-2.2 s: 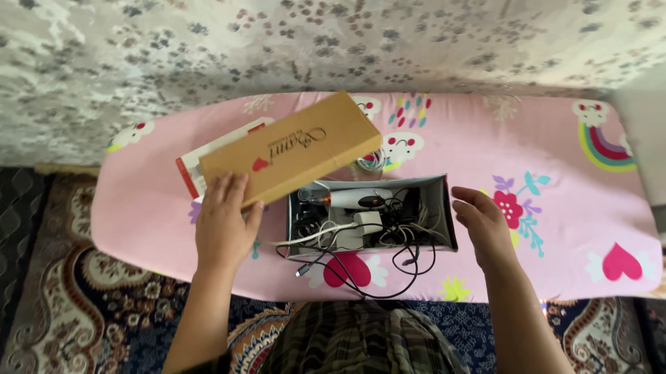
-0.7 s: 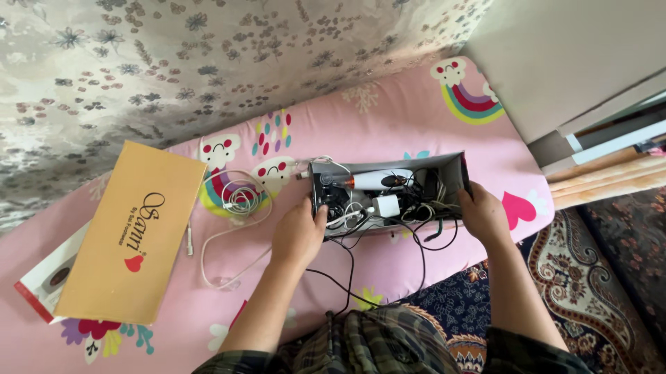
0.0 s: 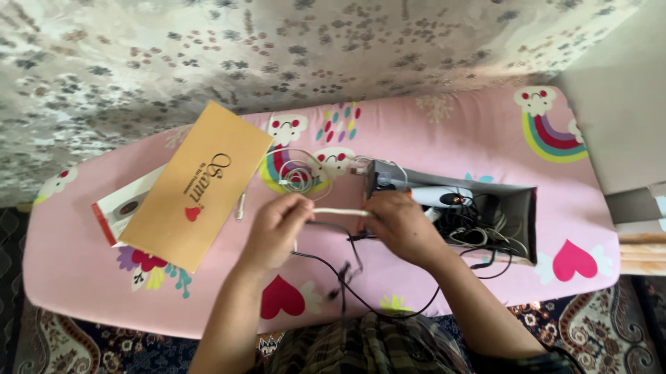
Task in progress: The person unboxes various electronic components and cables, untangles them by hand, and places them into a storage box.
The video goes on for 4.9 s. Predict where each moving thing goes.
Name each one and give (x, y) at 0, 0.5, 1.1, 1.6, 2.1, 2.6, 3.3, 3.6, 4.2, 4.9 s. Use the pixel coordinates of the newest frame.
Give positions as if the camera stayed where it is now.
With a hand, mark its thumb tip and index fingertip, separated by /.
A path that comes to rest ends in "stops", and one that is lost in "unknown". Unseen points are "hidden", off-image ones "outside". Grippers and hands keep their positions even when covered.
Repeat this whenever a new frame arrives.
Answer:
white and black cable bunch: (331, 214) (159, 228) (210, 223) (220, 221) stops
small white charger with cable: hidden hidden (297, 214) (312, 217) stops
white handheld device with copper tip: (439, 196) (439, 196) (439, 196) (439, 196) (454, 193) (449, 199) (269, 193) (268, 195) (287, 214) (287, 214)
off-white cable: (489, 231) (489, 231) (489, 231) (489, 231) (489, 231) (489, 231) (489, 231) (489, 231) (489, 231) (498, 207)
left hand: (309, 207)/(312, 218) (109, 199)/(125, 207) (203, 224)/(195, 226) (391, 226)/(383, 178) (438, 200)/(440, 185) (423, 221)/(424, 186) (258, 223)/(251, 189) (273, 230)/(254, 195) (388, 220)/(396, 183) (434, 216)/(435, 188)
right hand: (368, 223)/(366, 213) (328, 205)/(333, 200) (310, 209)/(302, 190) (500, 221)/(496, 203) (557, 248)/(553, 233) (471, 205)/(474, 176) (359, 207)/(368, 170) (359, 230)/(365, 201) (535, 253)/(538, 243) (544, 195)/(533, 190)

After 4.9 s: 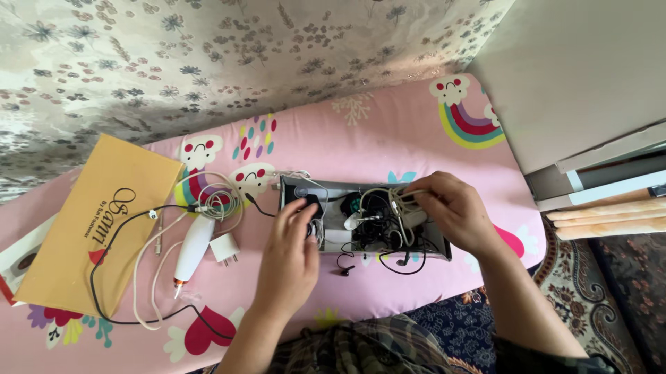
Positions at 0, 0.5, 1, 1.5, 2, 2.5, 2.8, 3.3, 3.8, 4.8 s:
off-white cable: (395, 210) (378, 183) (269, 203) (217, 211) (233, 213) stops
thin black cable: (380, 229) (380, 229) (380, 229) (380, 229) (359, 220) (371, 211) (339, 201) (211, 170) (50, 232) (133, 234)
left hand: (313, 236)/(311, 206) (364, 226)/(364, 197) (58, 242)/(68, 243) (68, 291)/(71, 276) (162, 239)/(177, 219) (291, 244)/(298, 225) (327, 237)/(319, 190) (84, 207)/(103, 209) outside (306, 271)/(307, 240)
right hand: (422, 196)/(414, 192) (426, 173)/(410, 175) (413, 143)/(409, 135) (247, 198)/(244, 180) (356, 202)/(360, 193) (377, 208)/(373, 204) (363, 203)/(352, 201) (316, 141)/(305, 146) (119, 211)/(102, 189) (357, 246)/(347, 206)

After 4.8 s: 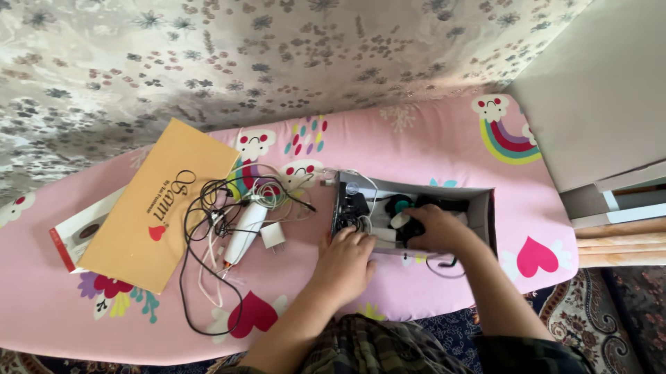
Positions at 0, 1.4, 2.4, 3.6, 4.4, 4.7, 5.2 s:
black adapter with cable: (412, 229) (358, 202) (276, 223) hidden (262, 264) stops
coiled black and white cables: (355, 215) (355, 215) (361, 215) (282, 201) (287, 210) stops
round black and green pouch: (399, 206) (399, 206) (399, 206) (399, 206) (414, 205) (347, 213) (237, 207)
left hand: (373, 262)/(374, 233) (327, 211)/(325, 203) (267, 231)/(255, 216) (260, 232)/(254, 228) (331, 232)/(330, 215) (336, 233)/(328, 213) (229, 215)/(224, 208)
right hand: (410, 246)/(402, 207) (399, 198)/(399, 202) (370, 219)/(373, 212) (287, 189)/(284, 190) (416, 205)/(407, 190) (351, 206)/(356, 191) (325, 177)/(331, 173)

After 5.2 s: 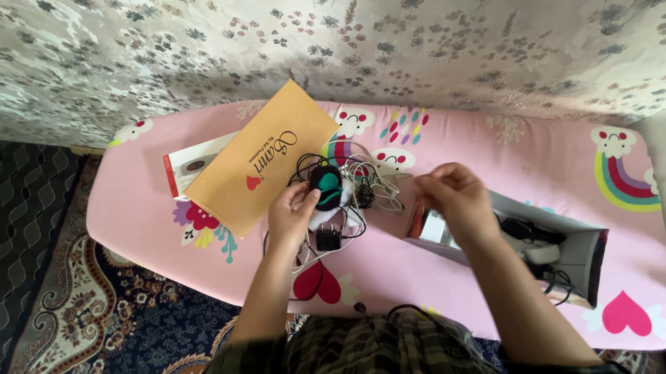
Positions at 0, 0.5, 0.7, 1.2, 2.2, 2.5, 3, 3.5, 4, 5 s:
black wristwatch: (529, 231) (529, 231) (529, 231) (559, 249) (343, 225) hidden hidden hidden hidden hidden
short black cable with green tie: (557, 286) (557, 286) (557, 286) (557, 286) (557, 286) (557, 286) (553, 303) outside (563, 190) hidden
white item in clear plastic bag: (489, 228) (489, 228) (489, 228) (489, 228) (489, 228) (489, 228) (489, 228) hidden hidden (482, 216)
left hand: (317, 192)/(311, 183) (439, 243)/(442, 215) (515, 267)/(526, 249) (538, 248)/(538, 249) (337, 228)/(342, 204) (345, 221)/(341, 197) (441, 247)/(448, 229) (524, 258)/(534, 238) (581, 203)/(582, 190) (425, 220)/(422, 177)
right hand: (428, 180)/(436, 179) (632, 245)/(636, 236) (589, 272)/(584, 262) (559, 271)/(553, 271) (390, 244)/(391, 238) (396, 244)/(393, 234) (558, 315)/(554, 270) outside/(653, 283) (627, 239)/(624, 198) (467, 240)/(461, 215)

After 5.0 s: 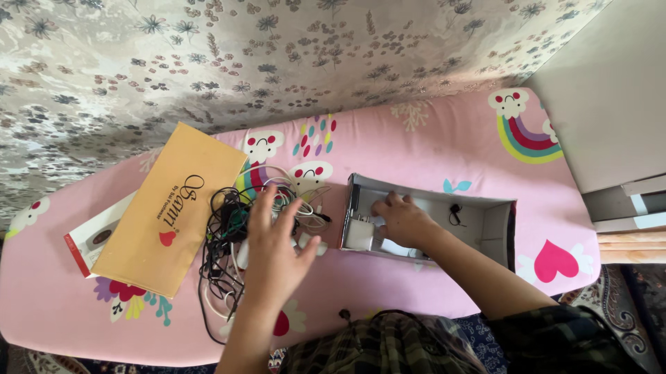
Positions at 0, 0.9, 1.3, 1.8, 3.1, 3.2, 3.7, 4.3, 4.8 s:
white item in clear plastic bag: (383, 211) (369, 191) (310, 187) (316, 179) stops
large off-white plug adapter: (359, 235) (359, 235) (359, 235) (359, 235) (338, 207) (324, 222) (332, 209) stops
black plug adapter: hidden hidden hidden hidden hidden hidden (369, 206) (397, 214) (388, 211)
left hand: (317, 237)/(297, 199) (232, 251)/(219, 234) (218, 264)/(212, 247) (346, 222)/(353, 198) (280, 248)/(276, 229) (276, 253)/(270, 234) (311, 245)/(314, 232) (390, 218)/(397, 207) (400, 225)/(388, 202)
right hand: (383, 234)/(374, 212) (348, 168)/(343, 171) (319, 187)/(304, 184) (383, 241)/(373, 223) (343, 211)/(343, 186) (321, 224)/(320, 202) (415, 196)/(410, 188) (465, 230)/(456, 217) (435, 222)/(431, 216)

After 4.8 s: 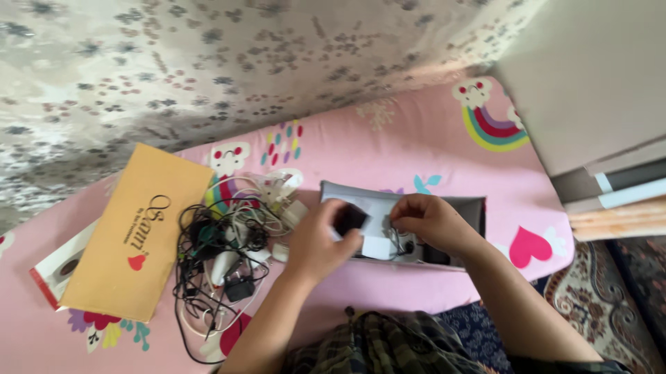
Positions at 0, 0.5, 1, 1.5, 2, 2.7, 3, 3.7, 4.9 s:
black plug adapter: (350, 218) (244, 237) (253, 230) stops
bright white plug adapter: (376, 247) (376, 247) (376, 247) (386, 246) (382, 247) (377, 249) (238, 261) (188, 283) (192, 285)
black earbud case: (436, 255) (436, 255) (436, 255) (435, 226) (448, 230) (472, 238) (410, 248) (294, 277) (291, 271)
left hand: (358, 233)/(346, 210) (253, 242)/(230, 233) (349, 233)/(363, 220) (387, 256)/(377, 229) (389, 243)/(414, 211) (387, 229)/(376, 221) (222, 235)/(220, 241) (186, 283)/(150, 268) (403, 222)/(405, 222)
right hand: (397, 226)/(394, 220) (310, 219)/(298, 205) (440, 253)/(436, 229) (435, 237)/(436, 220) (428, 233)/(428, 221) (464, 216)/(453, 220) (404, 223)/(379, 226) (283, 289)/(271, 261) (425, 229)/(426, 215)

